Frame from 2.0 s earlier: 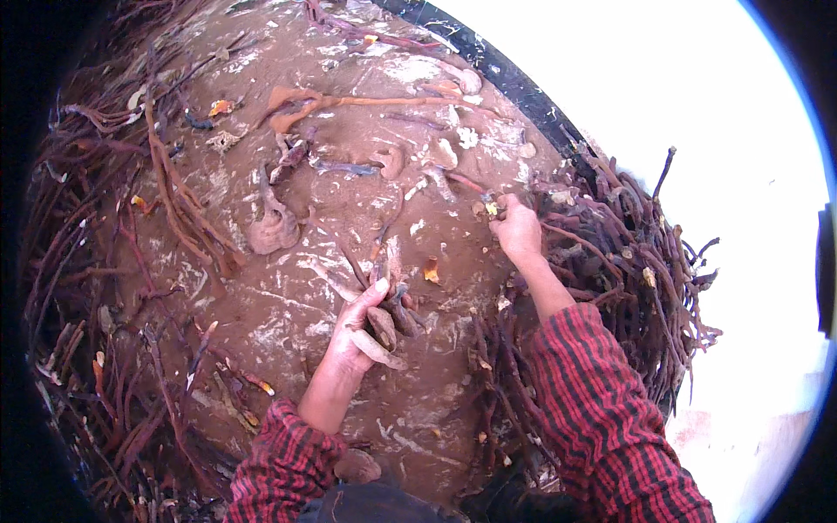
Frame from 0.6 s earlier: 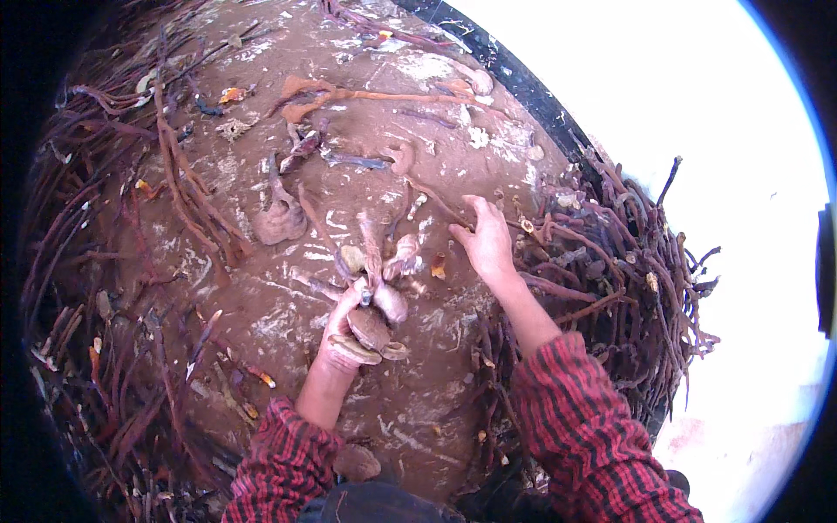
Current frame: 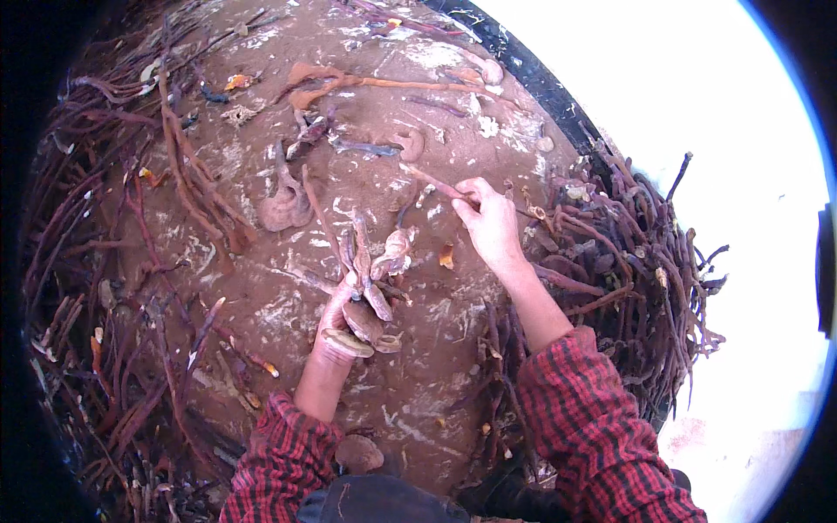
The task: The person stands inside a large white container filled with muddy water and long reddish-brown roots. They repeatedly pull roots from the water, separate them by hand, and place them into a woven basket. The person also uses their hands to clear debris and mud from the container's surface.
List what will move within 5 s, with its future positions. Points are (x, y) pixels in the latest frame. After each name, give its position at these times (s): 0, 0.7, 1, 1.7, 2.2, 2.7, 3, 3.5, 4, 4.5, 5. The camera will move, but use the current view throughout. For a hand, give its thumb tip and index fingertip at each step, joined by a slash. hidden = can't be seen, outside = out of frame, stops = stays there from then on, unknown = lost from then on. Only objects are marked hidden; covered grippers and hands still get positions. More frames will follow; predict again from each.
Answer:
bunch of brown mushrooms with stalks: (365, 288) (369, 296) (366, 297) (379, 303) (358, 297) (362, 294) (367, 297) (402, 306) (337, 303) (313, 305) (335, 317)
thin reddish-brown stalk: (442, 187) (436, 186) (436, 186) (436, 186) (454, 216) (474, 229) (457, 214) (434, 398) (388, 384) (371, 370) (387, 388)
left hand: (351, 273)/(373, 259) (356, 283)/(381, 263) (357, 286)/(375, 269) (371, 292)/(391, 279) (349, 288)/(365, 265) (353, 286)/(368, 269) (352, 288)/(370, 275) (380, 300)/(402, 293) (327, 304)/(349, 274) (286, 291)/(329, 270) (311, 302)/(351, 282)
right hand: (463, 198)/(469, 186) (441, 207)/(430, 190) (446, 243)/(445, 230) (465, 276)/(463, 258) (459, 250)/(467, 225) (487, 246)/(492, 224) (475, 229)/(481, 210) (424, 299)/(426, 281) (458, 281)/(464, 263) (442, 269)/(444, 257) (462, 334)/(462, 309)

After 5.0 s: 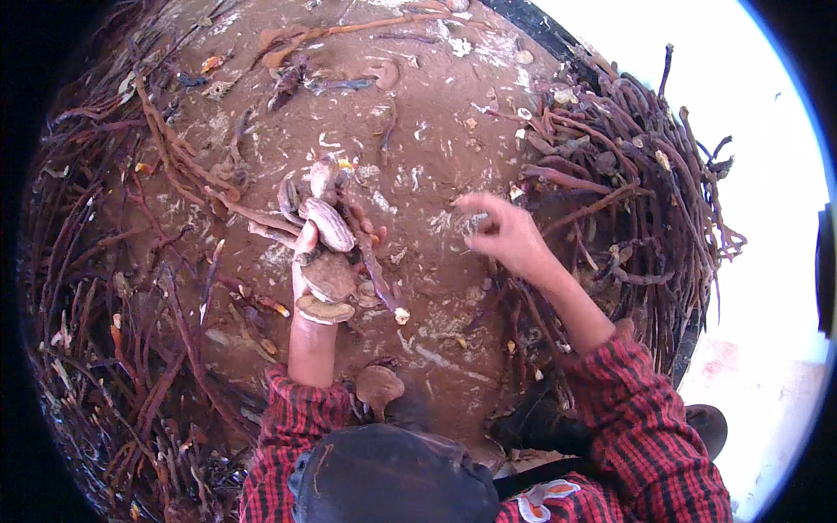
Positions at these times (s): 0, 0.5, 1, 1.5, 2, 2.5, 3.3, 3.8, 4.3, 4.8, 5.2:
bunch of brown mushrooms with stalks: (332, 237) (369, 254) (402, 269) (391, 272) (413, 281) (448, 302) (462, 326) (465, 310) (474, 314) stops
thin reddish-brown stalk: (379, 282) (408, 312) (433, 324) (421, 326) (434, 336) (459, 356) (457, 377) (458, 367) (465, 371) stops
left hand: (306, 225)/(344, 202) (355, 244)/(392, 225) (386, 254)/(423, 240) (376, 259)/(412, 242) (402, 264)/(431, 253) (443, 290)/(466, 283) (453, 310)/(475, 308) (464, 296)/(487, 291) (475, 294)/(494, 292) (473, 291)/(494, 290) (470, 297)/(488, 295)
right hand: (467, 241)/(464, 216) (480, 293)/(484, 280) (478, 289)/(484, 271) (462, 338)/(466, 322) (478, 288)/(483, 280) (493, 382)/(499, 369) (500, 339)/(509, 320) (504, 481)/(500, 474) (492, 478)/(493, 477) (496, 478)/(492, 470) (469, 479)/(456, 462)

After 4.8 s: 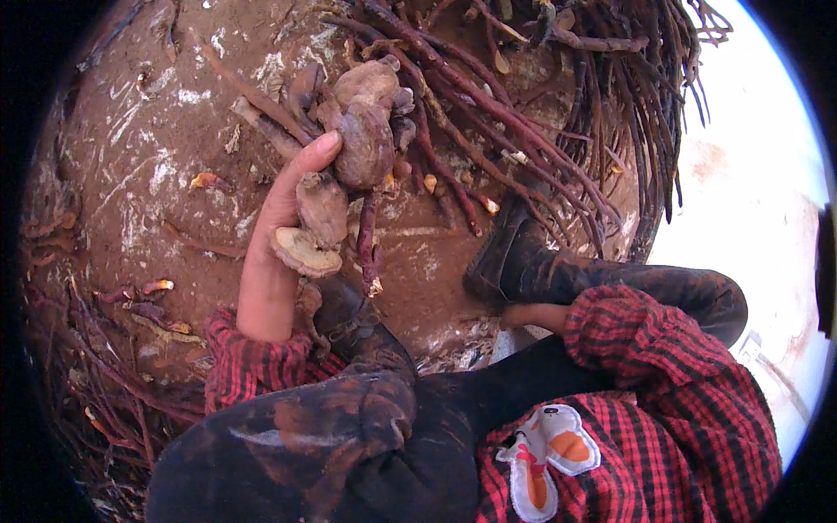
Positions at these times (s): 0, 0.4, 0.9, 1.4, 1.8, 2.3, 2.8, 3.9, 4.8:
bunch of brown mushrooms with stalks: (354, 157) (351, 161) (335, 162) (369, 107) (398, 21) outside hidden (638, 521) hidden
thin reddish-brown stalk: (368, 243) (366, 250) (368, 243) (405, 208) (502, 150) (698, 66) hidden hidden hidden
small round brown mushroom: hidden (452, 337) (410, 132) (432, 100) (482, 66) (659, 39) hidden hidden hidden
left hand: (328, 131)/(375, 116) (328, 141)/(370, 126) (310, 143)/(355, 129) (338, 105)/(413, 103) outside/(409, 35) unknown
right hand: (499, 342)/(491, 331) (465, 361)/(445, 340) (424, 141)/(404, 100) (436, 124)/(440, 78) (639, 194)/(607, 55) (712, 318)/(700, 276) unknown

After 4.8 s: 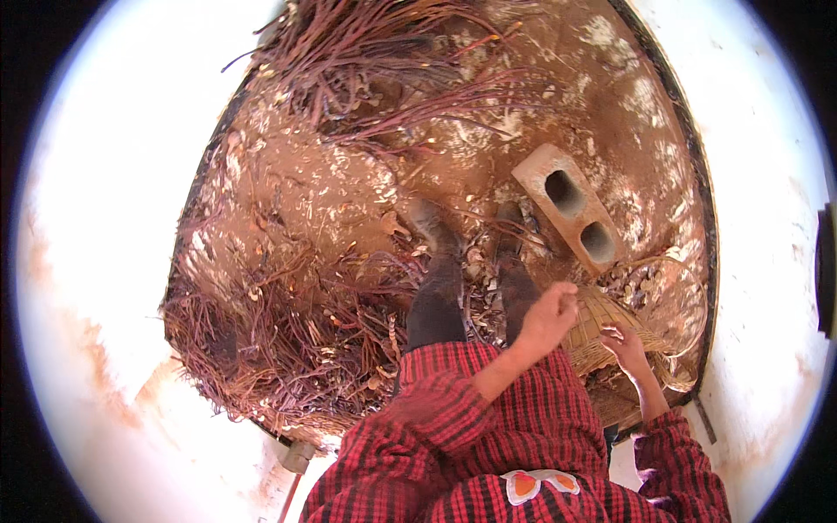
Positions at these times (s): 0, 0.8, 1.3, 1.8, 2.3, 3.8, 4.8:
broad flat brown mushroom: (392, 224) (392, 224) (379, 221) (372, 248) (347, 247) (364, 259) (547, 333)
long brown root: (484, 221) (484, 221) (484, 221) (464, 220) (402, 128) hidden hidden
left hand: (574, 315)/(576, 298) (356, 237)/(361, 235) (359, 237)/(354, 240) (372, 240)/(373, 239) (346, 239)/(348, 240) (366, 253)/(370, 254) (398, 258)/(408, 259)
right hand: (601, 337)/(603, 324) (412, 229)/(417, 224) (381, 229)/(385, 223) (461, 210)/(455, 214) (365, 138)/(372, 138) (417, 252)/(440, 243) (540, 338)/(555, 315)

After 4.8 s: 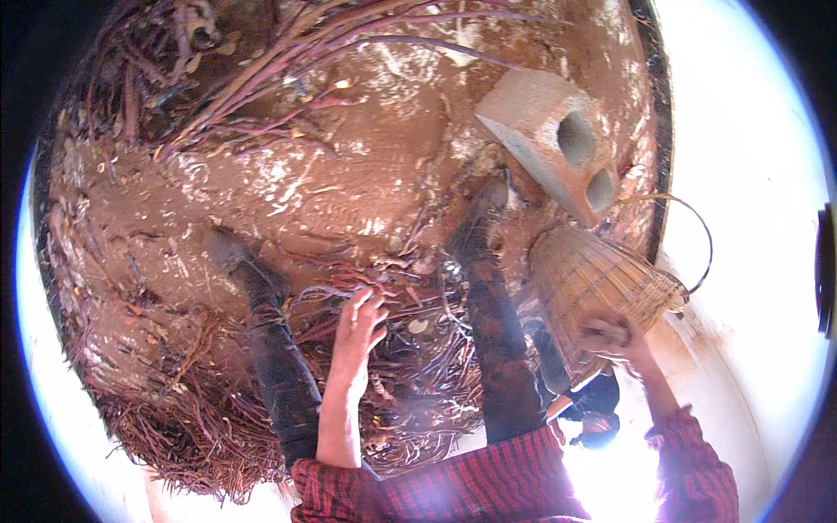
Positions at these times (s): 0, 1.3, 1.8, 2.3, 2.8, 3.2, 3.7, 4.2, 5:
small clump of muddy mushroom pieces: hidden (386, 263) (358, 314) (336, 316) (343, 311) (327, 317) (354, 296) (554, 259) hidden
left hand: (365, 312)/(368, 295) (360, 319)/(355, 312) (376, 323)/(377, 324) (353, 323)/(358, 324) (354, 324)/(342, 313) (346, 328)/(334, 320) (364, 332)/(348, 317) (379, 309)/(370, 297) (387, 269)/(378, 253)
right hand: (603, 347)/(599, 306) (385, 275)/(394, 256) (377, 343)/(360, 313) (347, 267)/(367, 253) (367, 316)/(368, 316) (408, 281)/(416, 270) (358, 326)/(354, 288) (540, 293)/(550, 280) (446, 178)/(462, 179)

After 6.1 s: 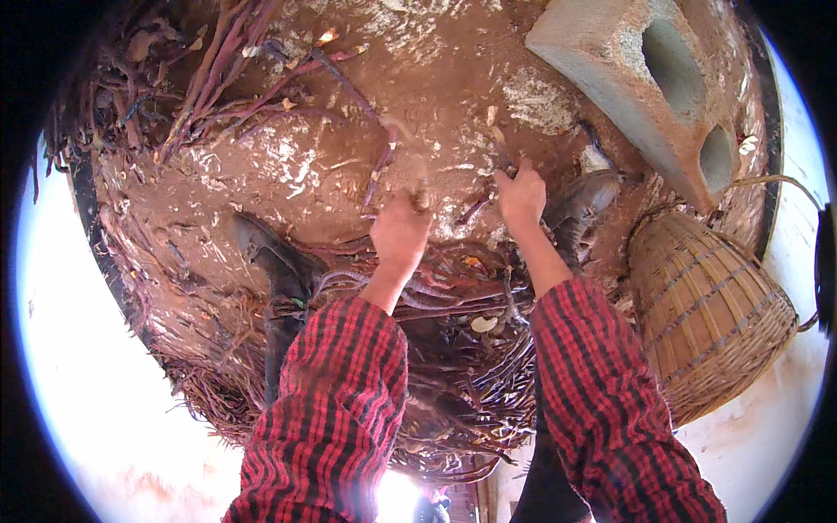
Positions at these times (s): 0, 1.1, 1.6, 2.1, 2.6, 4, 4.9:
thin muddy twig: (416, 163) (349, 206) (387, 224) (383, 196) hidden hidden hidden
handful of short root scraps: (507, 170) (444, 234) (427, 256) (423, 264) (429, 255) (457, 289) (783, 368)
left hand: (423, 210)/(408, 200) (370, 240)/(359, 237) (376, 253)/(360, 239) (398, 246)/(383, 236) (424, 271)/(412, 238) (359, 250)/(366, 253) (369, 321)/(372, 305)
right hand: (496, 176)/(512, 172) (426, 236)/(435, 232) (409, 257)/(417, 256) (413, 244)/(418, 242) (418, 238)/(433, 229) (446, 311)/(450, 285) (756, 374)/(773, 355)

